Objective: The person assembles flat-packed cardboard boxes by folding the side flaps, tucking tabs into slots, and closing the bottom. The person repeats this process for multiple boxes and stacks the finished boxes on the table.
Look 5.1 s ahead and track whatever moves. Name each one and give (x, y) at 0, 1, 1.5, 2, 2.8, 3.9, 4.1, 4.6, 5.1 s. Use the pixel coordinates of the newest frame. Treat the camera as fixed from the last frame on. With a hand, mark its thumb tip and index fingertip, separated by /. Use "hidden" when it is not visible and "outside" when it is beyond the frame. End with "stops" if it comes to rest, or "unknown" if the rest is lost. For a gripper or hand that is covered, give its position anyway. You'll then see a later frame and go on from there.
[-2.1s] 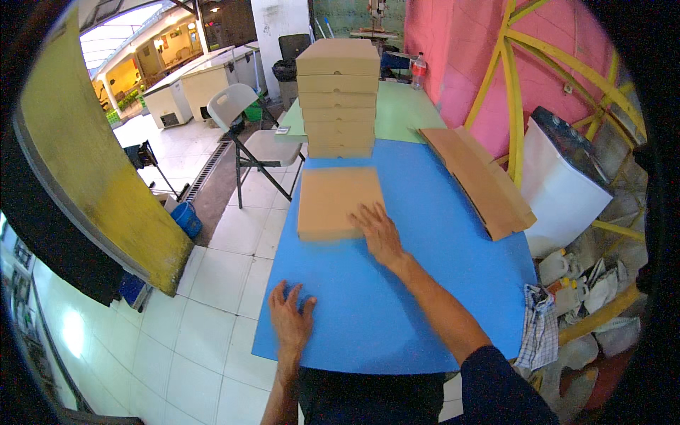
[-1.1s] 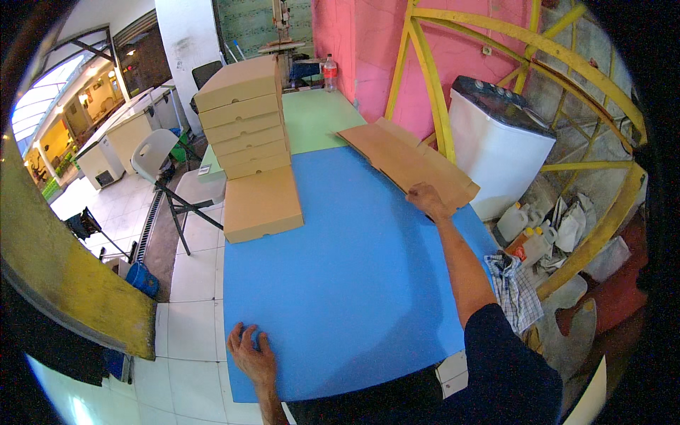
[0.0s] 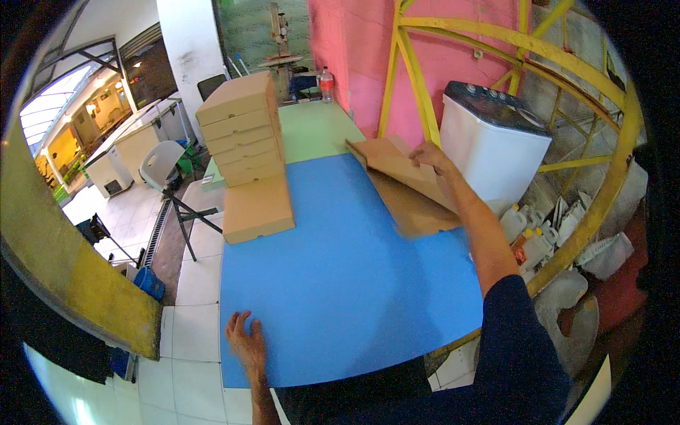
die-cut cardboard box blank: (404, 170) (438, 111) (381, 164) (220, 146) (272, 322) (262, 332) (286, 364) (293, 342) (300, 351)
die-cut cardboard box blank: (412, 208) (403, 183) (401, 190) stops
left hand: (257, 323)/(250, 315) (378, 226)/(369, 228) (374, 243)/(334, 208) (148, 190)/(141, 182) (163, 198)/(180, 193) (107, 291)/(108, 312) (124, 305)/(129, 303) (184, 301)/(170, 265) (170, 251)/(171, 252)
right hand: (412, 161)/(410, 159) (447, 69)/(435, 65) (386, 8)/(356, 16) outside (208, 125)/(227, 141) (392, 154)/(385, 150) (356, 192)/(358, 190) (347, 166)/(359, 173) (399, 147)/(364, 157)

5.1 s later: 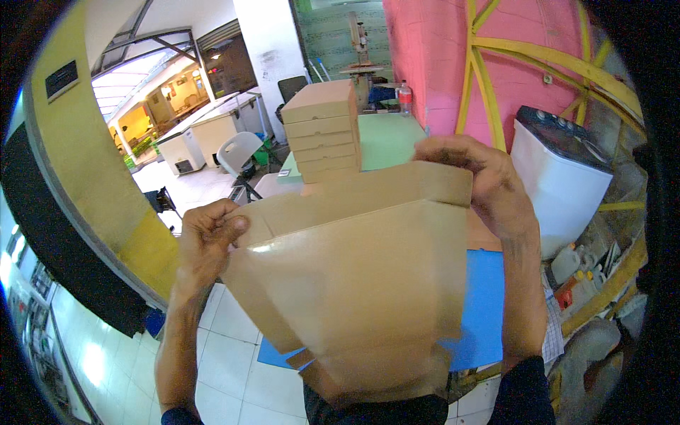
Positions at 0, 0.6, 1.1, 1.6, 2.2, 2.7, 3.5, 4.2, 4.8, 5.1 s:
die-cut cardboard box blank: (356, 297) (344, 306) (340, 303) (334, 306) (325, 289) (333, 263) (337, 264) (351, 288) (383, 314) (374, 318)
left hand: (249, 222)/(250, 224) (248, 223)/(248, 232) (232, 250)/(257, 237) (250, 245)/(271, 248) (253, 251)/(273, 256) (282, 268)/(289, 265) (288, 272)/(294, 272) (304, 282)/(314, 289) (334, 304)/(342, 317) (330, 316)/(339, 328)
right hand: (458, 161)/(430, 168) (385, 193)/(384, 184) (395, 156)/(389, 166) (404, 219)/(395, 233) (385, 229)/(379, 239) (385, 220)/(379, 222) (388, 250)/(384, 236) (403, 273)/(402, 278) (426, 292)/(423, 300) (424, 314)/(417, 326)

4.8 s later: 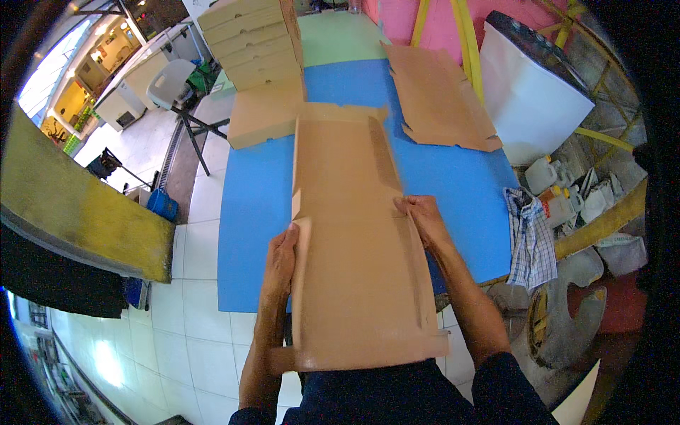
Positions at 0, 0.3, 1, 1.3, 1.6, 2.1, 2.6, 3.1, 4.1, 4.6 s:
die-cut cardboard box blank: (348, 228) (339, 235) (343, 243) (349, 250) (351, 246) (351, 234) (349, 234) (354, 235) (462, 206) hidden
left hand: (289, 225)/(302, 238) (286, 240)/(301, 252) (294, 285)/(306, 295) (313, 314)/(322, 316) (318, 326)/(326, 329) (316, 317)/(325, 324) (312, 320)/(323, 321) (314, 317)/(322, 323) (460, 347)/(474, 296) unknown
right hand: (396, 197)/(393, 207) (398, 226)/(391, 240) (405, 269)/(400, 278) (413, 285)/(411, 292) (413, 300)/(411, 299) (416, 314)/(405, 281) (415, 309)/(407, 284) (421, 327)/(417, 330) (569, 287)/(572, 261) unknown

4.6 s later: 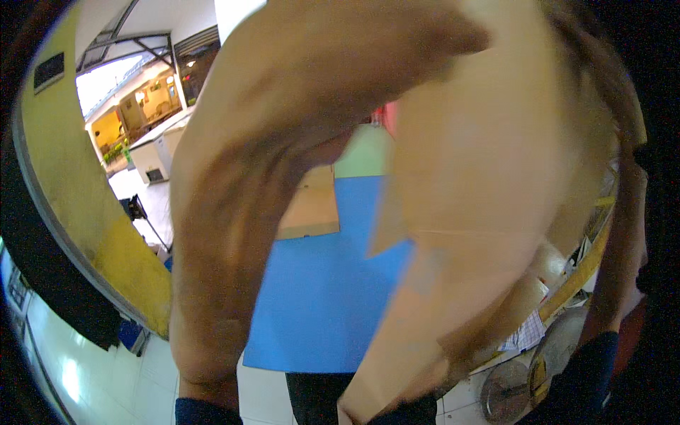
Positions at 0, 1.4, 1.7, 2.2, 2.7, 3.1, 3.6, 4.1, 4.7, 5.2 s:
die-cut cardboard box blank: (478, 212) (356, 295) (362, 283) (300, 283) (282, 281) (321, 302) (333, 303) (337, 301) (341, 295) (342, 296)
left hand: (485, 86)/(444, 9) (295, 216)/(297, 216) (287, 223)/(275, 218) (209, 207)/(170, 216) (150, 290)/(156, 298) (255, 335)/(244, 315) (393, 324)/(396, 316) (425, 308)/(416, 313) (424, 305)/(417, 307) (415, 301)/(410, 303)

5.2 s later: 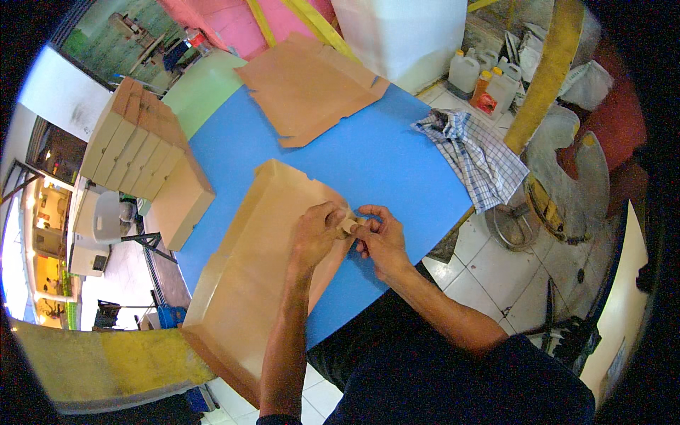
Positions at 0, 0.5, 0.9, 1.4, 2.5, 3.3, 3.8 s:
die-cut cardboard box blank: (257, 271) (258, 272) (257, 275) (292, 292) (263, 236) (248, 251) (244, 244)
left hand: (340, 213)/(336, 217) (357, 222)/(358, 219) (355, 224)/(357, 222) (397, 296)/(401, 286) (375, 312)/(370, 303) (317, 328)/(313, 330) (325, 321)/(324, 315)
right hand: (350, 227)/(359, 212) (359, 225)/(365, 203) (358, 222)/(359, 197) (364, 199)/(354, 171) (359, 276)/(359, 264) (326, 328)/(325, 306) (328, 317)/(327, 290)

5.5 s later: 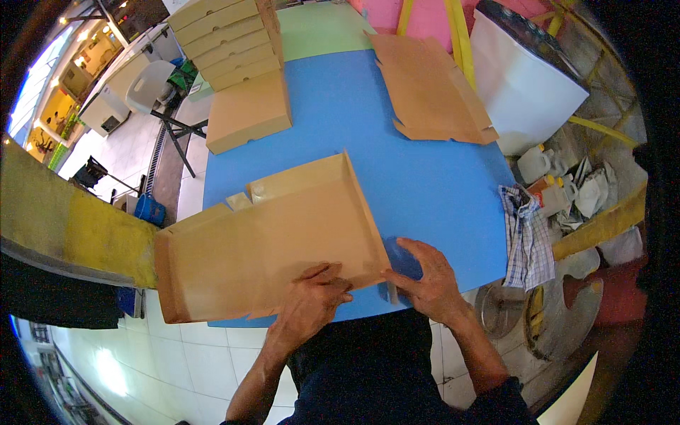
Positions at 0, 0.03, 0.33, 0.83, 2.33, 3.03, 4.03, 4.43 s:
die-cut cardboard box blank: (271, 244) (271, 244) (284, 233) (297, 227) (304, 222) (362, 236) (336, 200) (330, 194)
left hand: (347, 301)/(347, 288) (347, 301)/(347, 288) (350, 296)/(353, 280) (404, 244)/(403, 239) (408, 238)/(404, 233) (396, 350)/(392, 339) (370, 328)/(368, 325) (356, 302)/(345, 304)
right hand: (402, 286)/(392, 272) (401, 285)/(393, 273) (408, 267)/(400, 259) (396, 257)/(415, 229) (424, 227)/(435, 217) (465, 242)/(470, 237) (387, 279)/(399, 264) (368, 300)/(376, 275)

